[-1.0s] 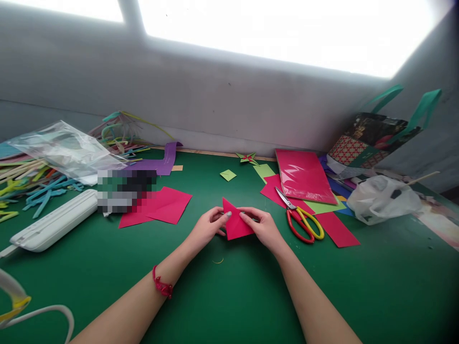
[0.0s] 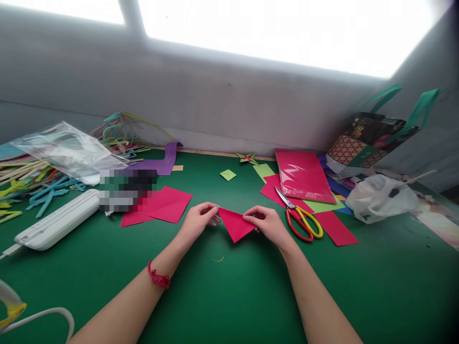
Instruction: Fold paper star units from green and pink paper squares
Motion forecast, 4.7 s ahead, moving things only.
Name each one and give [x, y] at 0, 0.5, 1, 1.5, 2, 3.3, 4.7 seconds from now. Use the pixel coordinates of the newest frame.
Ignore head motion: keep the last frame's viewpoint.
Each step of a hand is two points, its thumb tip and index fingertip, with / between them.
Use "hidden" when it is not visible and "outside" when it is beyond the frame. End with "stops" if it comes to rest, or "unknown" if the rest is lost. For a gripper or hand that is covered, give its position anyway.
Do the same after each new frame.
left hand: [219, 207]/[221, 210] [214, 205]/[219, 208] [228, 226]/[239, 216] [227, 228]/[236, 223] [230, 231]/[234, 224] [230, 220]/[229, 227] [228, 231]/[230, 229]
right hand: [248, 216]/[245, 218] [250, 211]/[247, 212] [245, 212]/[243, 212] [249, 212]/[246, 212] [252, 228]/[239, 223] [245, 221]/[245, 226] [249, 232]/[249, 227]

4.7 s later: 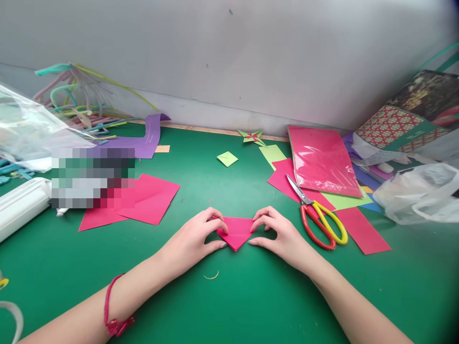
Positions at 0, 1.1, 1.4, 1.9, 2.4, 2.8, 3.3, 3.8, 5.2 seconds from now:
pink folded paper: [236, 231] [235, 226] [234, 226] [235, 228] [241, 230] [245, 224] [239, 209] [238, 213] [232, 226]
left hand: [225, 241]/[228, 237] [229, 225]/[227, 226] [227, 220]/[229, 223] [231, 234]/[231, 228] [222, 227]/[231, 232] [234, 228]/[237, 226] [226, 217]/[228, 226] [219, 217]/[225, 201] [227, 227]/[226, 225]
right hand: [255, 241]/[255, 234] [247, 225]/[249, 230] [247, 226]/[249, 230] [250, 223]/[248, 226] [252, 225]/[247, 223] [253, 220]/[251, 221] [255, 221]/[251, 206] [260, 220]/[249, 214] [242, 227]/[245, 233]

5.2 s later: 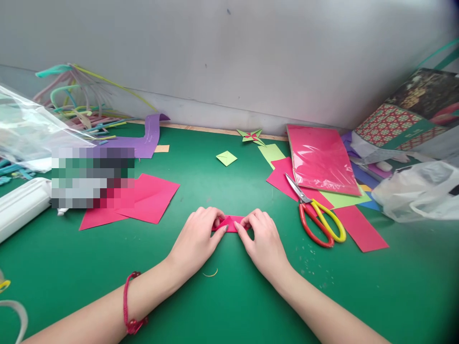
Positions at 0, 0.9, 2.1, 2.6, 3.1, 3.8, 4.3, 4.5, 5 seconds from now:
pink folded paper: [231, 224] [230, 224] [230, 226] [230, 228] [228, 229] [231, 231] [231, 233] [229, 238] [227, 240]
left hand: [226, 225]/[225, 223] [223, 221]/[225, 224] [219, 229]/[229, 220] [211, 230]/[226, 224] [210, 226]/[220, 220] [228, 241]/[220, 233] [222, 247]/[223, 234] [220, 247]/[224, 238] [216, 241]/[232, 223]
right hand: [241, 225]/[244, 231] [241, 224]/[244, 230] [243, 229]/[244, 228] [247, 231]/[242, 228] [246, 231]/[242, 224] [236, 239]/[241, 226] [254, 219]/[252, 213] [245, 226]/[247, 215] [244, 238]/[237, 228]

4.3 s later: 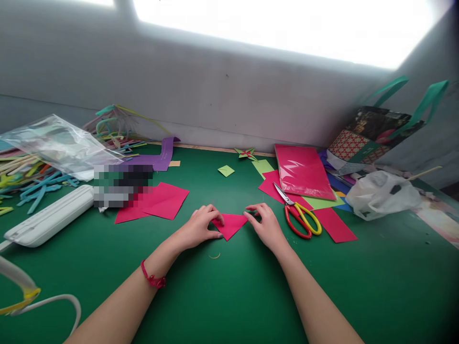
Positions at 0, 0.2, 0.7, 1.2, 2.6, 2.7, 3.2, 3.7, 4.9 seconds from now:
pink folded paper: [230, 225] [228, 229] [227, 229] [233, 201] [231, 217] stops
left hand: [224, 234]/[224, 225] [222, 234]/[225, 228] [219, 230]/[230, 216] [229, 208]/[231, 204] [222, 223]/[221, 229] [221, 223]/[220, 230] [220, 222]/[219, 224] [220, 214]/[217, 219] [220, 213]/[215, 217]
right hand: [247, 214]/[246, 210] [241, 220]/[242, 212] [239, 227]/[235, 220] [240, 214]/[241, 203] [241, 220]/[240, 212] [238, 232]/[236, 224] [241, 222]/[241, 224] [241, 216]/[245, 220] [242, 215]/[248, 222]

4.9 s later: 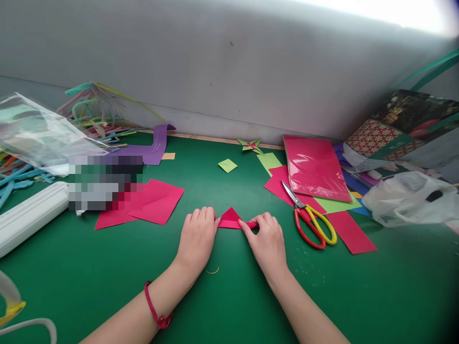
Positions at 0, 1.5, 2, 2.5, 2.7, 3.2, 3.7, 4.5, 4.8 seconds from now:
pink folded paper: [230, 220] [230, 222] [230, 221] [230, 223] [232, 222] [237, 207] [232, 219] [231, 222] [227, 213]
left hand: [219, 219]/[213, 222] [237, 246]/[224, 218] [237, 247]/[231, 221] [229, 240]/[217, 221] [224, 224]/[218, 220] [235, 218]/[230, 219] [229, 215]/[228, 214] stops
right hand: [245, 221]/[252, 228] [254, 222]/[253, 222] [243, 221]/[250, 212] [248, 220]/[250, 213] [248, 218]/[250, 213] [247, 215]/[239, 214] [246, 223]/[240, 207] [244, 230]/[234, 226] [241, 227]/[237, 226]

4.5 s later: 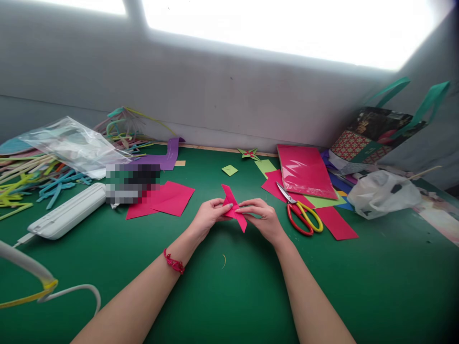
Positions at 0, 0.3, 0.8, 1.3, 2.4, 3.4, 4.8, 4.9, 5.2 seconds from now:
pink folded paper: [235, 208] [231, 201] [232, 200] [234, 199] [238, 196] [233, 198] [239, 199] stops
left hand: [233, 204]/[234, 205] [233, 203]/[233, 205] [233, 202]/[232, 205] [234, 199]/[237, 199] [236, 206]/[234, 202] [238, 207]/[239, 207] [242, 208]/[242, 212] stops
right hand: [244, 214]/[237, 211] [243, 210]/[239, 210] [242, 205]/[241, 203] [246, 203]/[245, 203] [248, 202]/[246, 203] [243, 205]/[242, 208] [244, 204]/[247, 211] stops

